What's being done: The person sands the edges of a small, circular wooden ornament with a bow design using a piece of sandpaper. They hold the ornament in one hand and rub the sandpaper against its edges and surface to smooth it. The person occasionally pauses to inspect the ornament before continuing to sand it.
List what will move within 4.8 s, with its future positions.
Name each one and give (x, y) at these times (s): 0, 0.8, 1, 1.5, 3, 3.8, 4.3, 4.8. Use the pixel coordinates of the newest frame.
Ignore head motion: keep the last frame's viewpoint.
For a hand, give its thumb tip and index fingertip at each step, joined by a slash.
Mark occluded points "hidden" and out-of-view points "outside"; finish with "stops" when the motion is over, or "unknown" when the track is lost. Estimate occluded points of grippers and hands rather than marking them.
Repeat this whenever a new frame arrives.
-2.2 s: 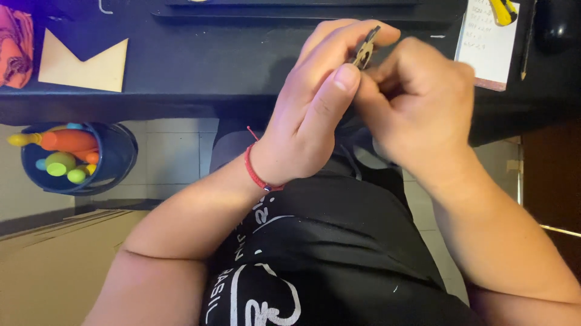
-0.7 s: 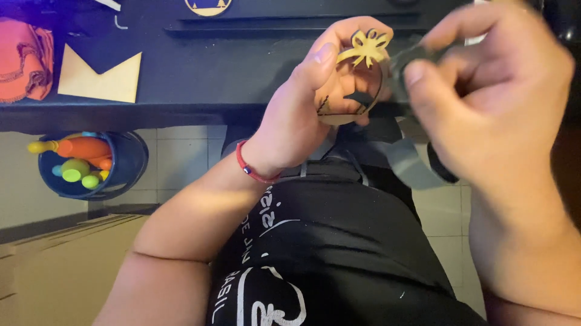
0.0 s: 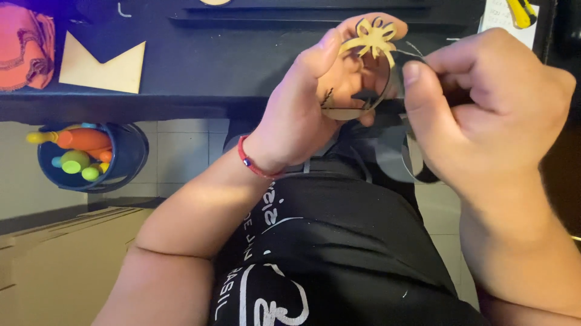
wooden ring ornament with bow: (358, 72) (378, 49) (381, 51) (363, 63) (379, 88) (356, 68) (353, 56) (381, 76)
dark gray sandpaper strip: (416, 136) (383, 163) (377, 168) (419, 146) (417, 166) (396, 169) (414, 113) (419, 140)
left hand: (338, 35)/(402, 28) (359, 76)/(386, 16) (367, 85)/(387, 19) (338, 74)/(373, 15) (361, 102)/(414, 69) (339, 67)/(383, 32) (329, 16)/(380, 8) (364, 57)/(414, 44)
right hand: (418, 59)/(432, 82) (365, 85)/(392, 111) (370, 110)/(381, 123) (420, 86)/(427, 102) (365, 95)/(389, 143) (350, 106)/(374, 131) (402, 69)/(413, 77) (409, 67)/(434, 97)

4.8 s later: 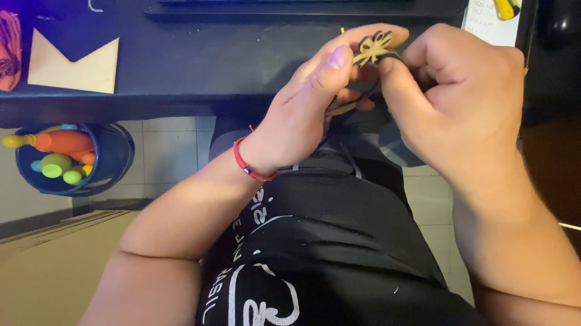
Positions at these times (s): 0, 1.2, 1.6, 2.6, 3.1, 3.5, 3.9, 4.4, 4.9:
wooden ring ornament with bow: (363, 71) (370, 74) (357, 62) (342, 112) (333, 91) (333, 94) (339, 99) (318, 78) (317, 63)
dark gray sandpaper strip: (404, 136) (394, 166) (382, 145) (392, 138) (374, 185) (375, 183) (334, 107) (323, 122) (340, 107)
left hand: (344, 51)/(397, 37) (362, 118)/(381, 48) (345, 96)/(362, 30) (347, 137)/(374, 90) (313, 127)/(350, 69) (315, 129)/(349, 71) (316, 117)/(352, 62) (287, 77)/(317, 21) (275, 53)/outside
right hand: (393, 61)/(418, 92) (359, 108)/(384, 87) (367, 128)/(377, 92) (398, 115)/(374, 79) (344, 135)/(303, 131) (349, 132)/(318, 129) (342, 141)/(313, 130) (349, 143)/(322, 125) (321, 98)/(360, 146)

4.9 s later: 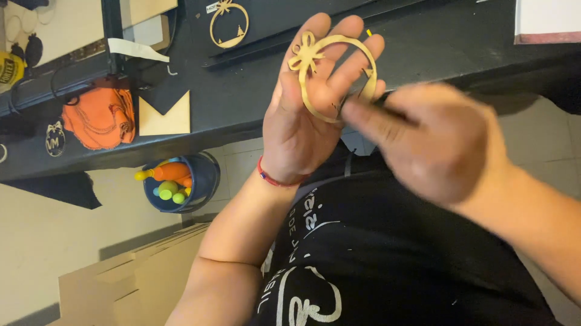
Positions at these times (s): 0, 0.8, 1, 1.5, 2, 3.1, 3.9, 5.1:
wooden ring ornament with bow: (336, 77) (322, 71) (301, 86) (235, 16) outside (223, 27) outside outside
dark gray sandpaper strip: (372, 110) (401, 111) (444, 91) (426, 75) (429, 70) (431, 72) (435, 67) (435, 65)
wooden ring ornament with bow: (229, 24) (229, 24) (229, 24) (229, 24) (229, 24) (225, 29) outside outside
left hand: (291, 80)/(322, 22) (281, 71)/(307, 20) (298, 76)/(293, 69) outside/(213, 3) (227, 15)/outside (241, 54)/(225, 48) outside outside
right hand: (351, 105)/(401, 145) (417, 91)/(399, 73) (438, 96)/(430, 75) (430, 61)/(425, 43) (427, 49)/(423, 33) (434, 60)/(436, 39) (439, 58)/(428, 57) (428, 70)/(414, 58)

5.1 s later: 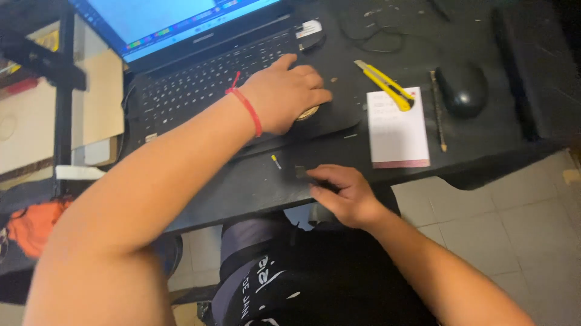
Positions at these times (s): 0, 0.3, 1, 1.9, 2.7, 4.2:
wooden ring ornament with bow: (309, 110) (313, 104) outside (380, 3) outside outside
dark gray sandpaper strip: (318, 184) (317, 183) (321, 188) (318, 196) stops
wooden ring ornament with bow: (309, 112) (316, 105) outside outside outside outside
round wooden disc: (307, 113) (311, 107) (399, 0) (376, 6) (373, 10) (373, 10)
left hand: (291, 110)/(329, 99) (294, 116)/(327, 92) (383, 14)/outside (367, 18)/outside (400, 10)/outside (411, 22)/outside
right hand: (313, 189)/(304, 178) (311, 190)/(300, 180) (313, 193)/(305, 186) (314, 200)/(299, 189) (322, 203)/(300, 193) (323, 203)/(301, 194)

